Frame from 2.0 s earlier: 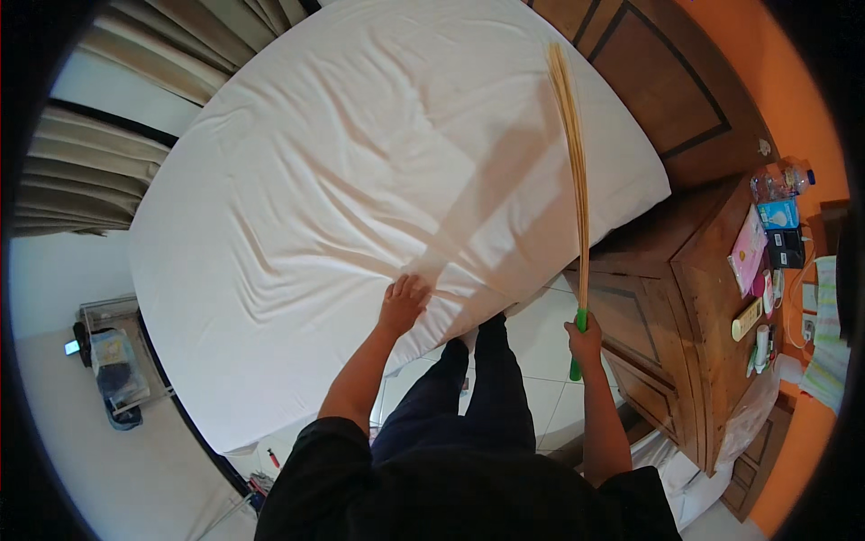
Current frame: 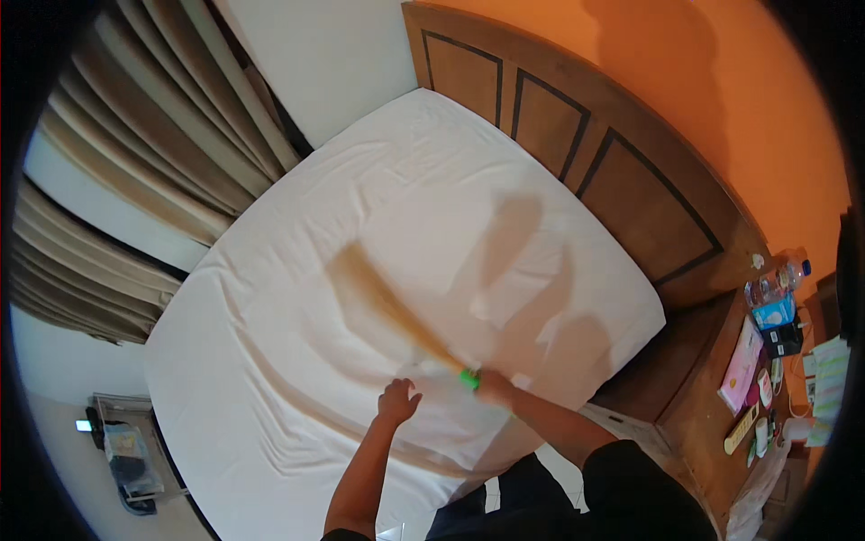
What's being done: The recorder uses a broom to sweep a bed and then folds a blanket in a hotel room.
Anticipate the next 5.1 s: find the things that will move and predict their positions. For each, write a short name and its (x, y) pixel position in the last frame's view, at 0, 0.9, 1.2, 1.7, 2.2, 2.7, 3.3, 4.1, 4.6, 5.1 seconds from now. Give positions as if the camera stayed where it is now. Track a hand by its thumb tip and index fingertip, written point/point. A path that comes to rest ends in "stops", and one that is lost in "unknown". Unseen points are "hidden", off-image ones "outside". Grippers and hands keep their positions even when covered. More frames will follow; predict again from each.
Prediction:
stick broom with green handle: (409, 325) (462, 184) (361, 288) (423, 179) (438, 149) (355, 264) (338, 390) (407, 416) (580, 361) (605, 368)
white bed sheet: (399, 291) (399, 291) (399, 291) (399, 291) (399, 291) (399, 291) (399, 291) (399, 291) (399, 291) (376, 329)
left hand: (427, 400)/(416, 390) (459, 379)/(403, 357) (459, 380)/(403, 360) (464, 380)/(411, 361) (467, 374)/(417, 355) (462, 376)/(411, 355) (445, 381)/(424, 363) (369, 491)/(361, 487) (424, 488)/(424, 478) (398, 513)/(401, 506)
right hand: (492, 382)/(493, 375) (484, 250)/(489, 245) (442, 302)/(441, 297) (445, 240)/(449, 223) (437, 204)/(445, 200) (444, 308)/(441, 295) (454, 404)/(441, 387) (502, 486)/(504, 474) (580, 456)/(588, 446) (598, 459)/(606, 450)

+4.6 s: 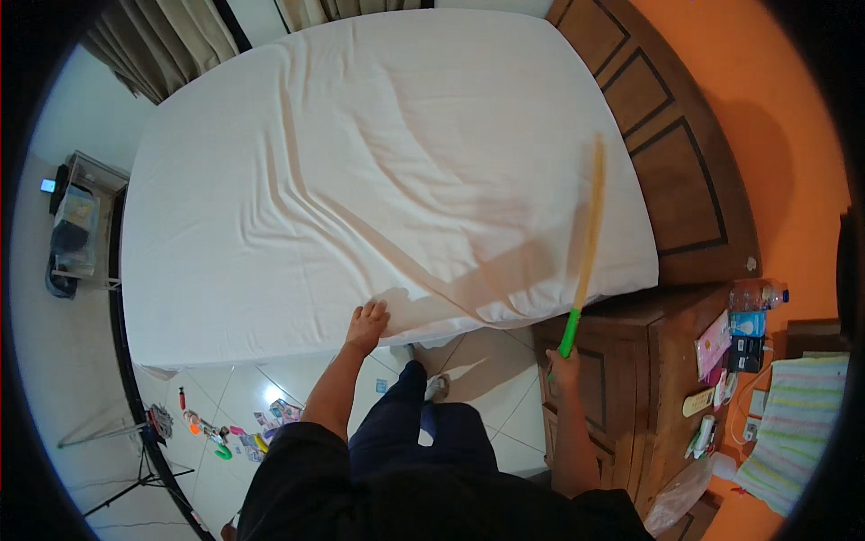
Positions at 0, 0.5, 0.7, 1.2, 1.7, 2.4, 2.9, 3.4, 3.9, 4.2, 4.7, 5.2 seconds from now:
stick broom with green handle: (588, 257) (598, 283) (544, 301) (576, 276) (328, 351) (271, 319) (407, 198) (486, 139) (267, 187) (448, 93) (330, 84) (284, 115)
white bed sheet: (385, 176) (393, 175) (404, 166) (369, 170) (334, 188) stops
left hand: (384, 325)/(389, 314) (351, 335)/(359, 328) (355, 334)/(362, 327) (365, 338)/(368, 332) (329, 395)/(322, 387) (233, 363)/(229, 361) (226, 301)/(223, 299) (260, 239)/(256, 223) (281, 263)/(249, 236) stops
right hand: (552, 352)/(561, 347) (558, 373)/(567, 369) (508, 391)/(514, 384) (531, 366)/(537, 363) (425, 419)/(428, 407) (362, 382)/(369, 369) (373, 283)/(377, 282) (427, 204)/(435, 207) (333, 240)/(337, 230) (404, 141)/(407, 146) (349, 160)/(357, 153) (321, 153)/(326, 152)

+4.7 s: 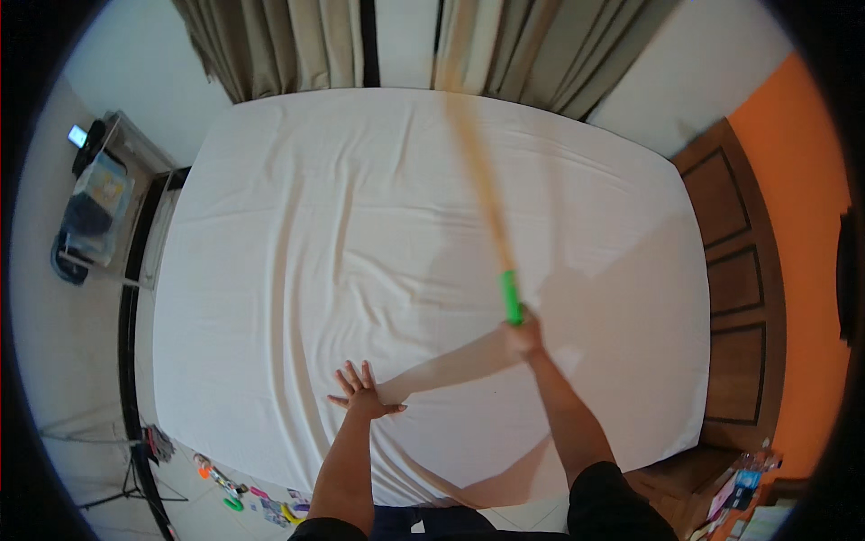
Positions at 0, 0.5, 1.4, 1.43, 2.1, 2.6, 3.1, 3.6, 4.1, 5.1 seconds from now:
stick broom with green handle: (489, 206) (414, 217) (339, 301) (381, 265) (328, 392) (339, 378) (524, 466) (310, 467) (424, 492) (342, 490)
white bed sheet: (426, 277) (426, 277) (426, 277) (426, 277) (426, 277) (426, 277) (426, 277) (426, 277) (426, 277) (372, 336)
right hand: (500, 319)/(506, 309) (459, 290)/(463, 287) (445, 391)/(448, 375) (459, 392)/(464, 375) (427, 475)/(433, 460) (358, 482)/(363, 476) (445, 509)/(452, 511) outside (355, 536)/(364, 536) (278, 528)/(293, 529)

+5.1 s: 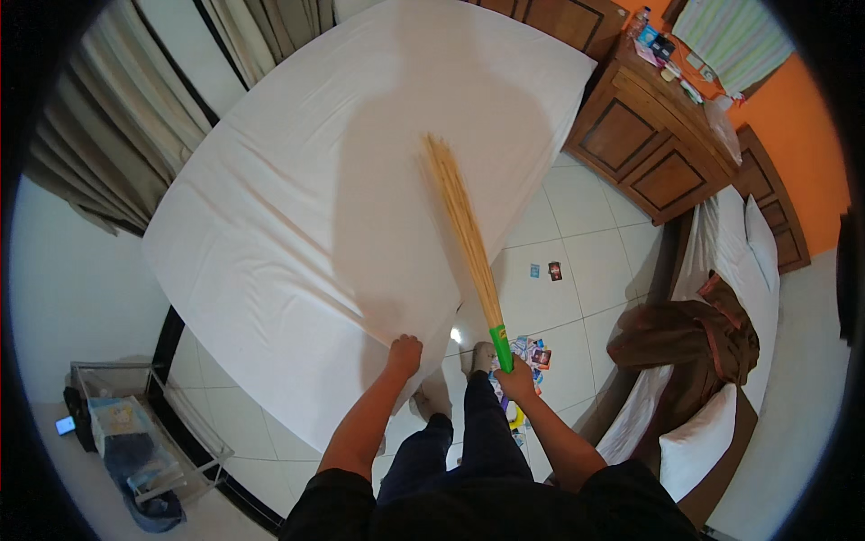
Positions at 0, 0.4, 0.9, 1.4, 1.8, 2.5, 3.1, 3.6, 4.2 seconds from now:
stick broom with green handle: (476, 260) (475, 237) (458, 257) (404, 259) (484, 242) (404, 280) (424, 299) (437, 263) (383, 464)
white bed sheet: (372, 189) (350, 203) (337, 232) (327, 250) (343, 231) (338, 275) (339, 278) (333, 289) (351, 208)
left hand: (414, 354)/(416, 352) (367, 369)/(350, 361) (322, 432)/(321, 438) (310, 448)/(312, 449) (310, 446)/(313, 448) (355, 440)/(364, 444) (353, 447)/(355, 451) (354, 474)/(356, 477) (331, 459)/(324, 460)
right hand: (498, 370)/(507, 359) (516, 347)/(524, 336) (470, 351)/(476, 347) (487, 344)/(490, 330) (485, 340)/(492, 334) (455, 381)/(457, 372) (496, 387)/(495, 373) (519, 340)/(520, 328) (472, 447)/(468, 435)

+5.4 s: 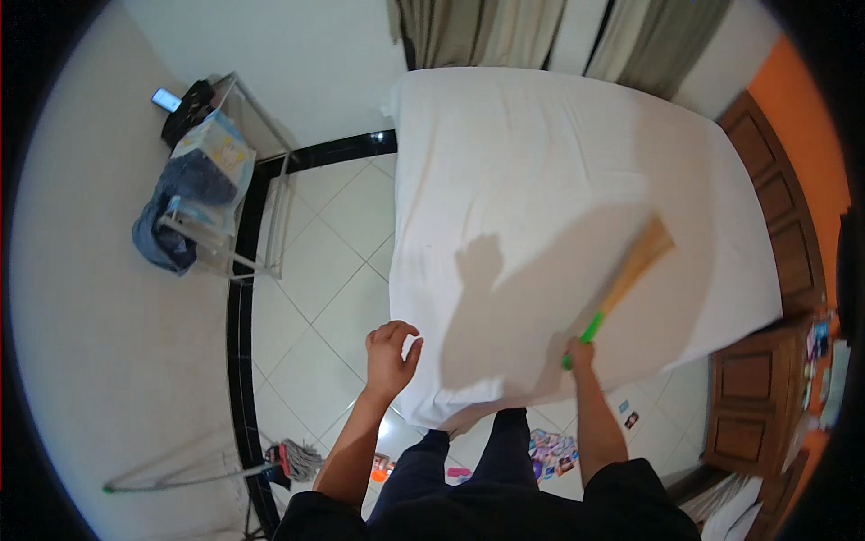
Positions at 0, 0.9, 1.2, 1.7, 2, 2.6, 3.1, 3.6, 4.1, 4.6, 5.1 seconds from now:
stick broom with green handle: (616, 295) (471, 286) (567, 184) (471, 243) (599, 167) (537, 149) (537, 146) (546, 133) (533, 156) (461, 229) (552, 251)
white bed sheet: (568, 237) (568, 237) (568, 237) (568, 237) (568, 237) (568, 237) (568, 237) (568, 237) (568, 237) (568, 237) (560, 221)
left hand: (419, 341)/(415, 335) (518, 298)/(514, 293) (516, 288)/(512, 283) (506, 295)/(491, 280) (510, 289)/(466, 261) (512, 291)/(458, 263) (508, 296)/(453, 270) (518, 290)/(467, 263) (515, 290)/(462, 262) (491, 288)/(459, 268) (416, 359)/(412, 364)
right hand: (570, 338)/(571, 342) (564, 331)/(564, 324) (616, 281)/(619, 273) (558, 293)/(557, 287) (608, 244)/(611, 240) (590, 218)/(591, 213) (555, 192)/(559, 191) (544, 184)/(545, 185) (533, 225)/(537, 223) (560, 304)/(555, 290) (570, 363)/(574, 354)

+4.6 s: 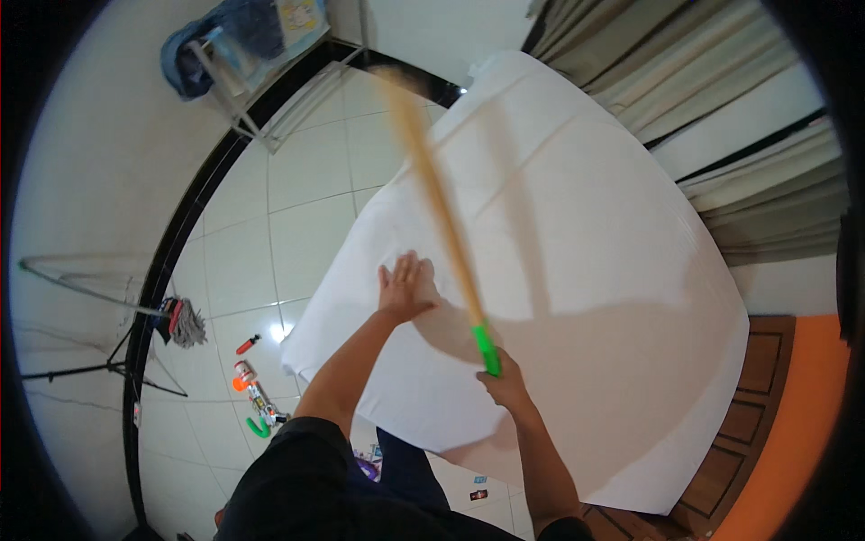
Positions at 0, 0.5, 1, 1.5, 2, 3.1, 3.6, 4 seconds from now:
stick broom with green handle: (446, 230) (515, 319) (524, 334) (335, 322) (499, 468) (452, 381) (512, 370) (390, 180)
white bed sheet: (554, 277) (551, 283) (533, 289) (546, 307) (538, 321) (554, 301) stops
left hand: (434, 304)/(419, 263) (327, 312)/(322, 313) (292, 302)/(297, 305) (294, 297)/(298, 299) (310, 330)/(317, 344) (252, 240)/(253, 243) (264, 169)/(265, 172) (357, 136)/(357, 137)
right hand: (481, 374)/(488, 357) (449, 430)/(459, 425) (441, 417)/(452, 418) (348, 454)/(359, 445) (402, 501)/(410, 504) (372, 374)/(373, 377) (410, 353)/(414, 359) (338, 275)/(352, 277)

